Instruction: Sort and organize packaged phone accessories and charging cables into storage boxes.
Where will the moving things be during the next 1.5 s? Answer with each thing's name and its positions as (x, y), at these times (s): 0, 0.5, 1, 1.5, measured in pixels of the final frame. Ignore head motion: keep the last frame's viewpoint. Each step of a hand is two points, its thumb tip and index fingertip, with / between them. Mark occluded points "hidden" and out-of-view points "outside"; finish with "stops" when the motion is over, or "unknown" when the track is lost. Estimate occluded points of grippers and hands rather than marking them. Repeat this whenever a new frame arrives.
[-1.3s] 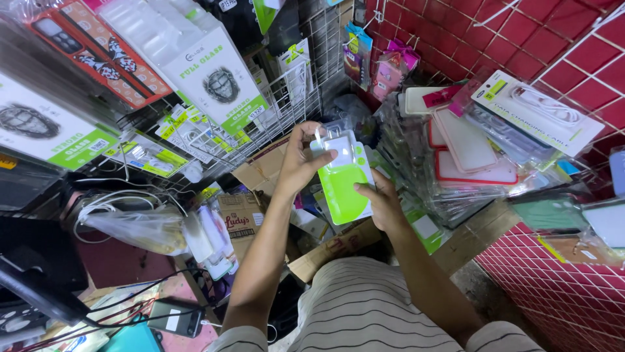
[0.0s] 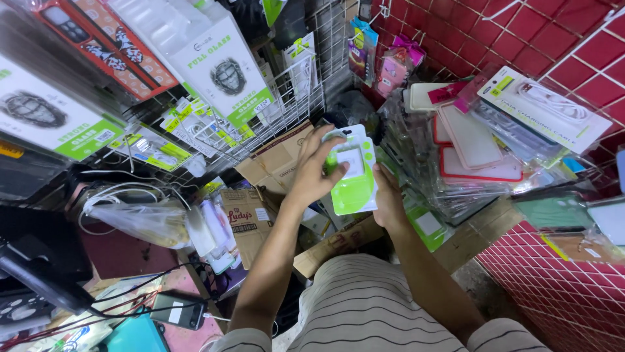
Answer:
green and white charger package: (350, 170) (353, 168) (345, 170) (315, 191)
left hand: (345, 167)/(343, 143) (353, 183)/(352, 159) (332, 180)/(333, 170) (307, 197)/(306, 193)
right hand: (377, 167)/(366, 162) (381, 166)/(370, 159) (365, 169)/(360, 162) (353, 195)/(355, 186)

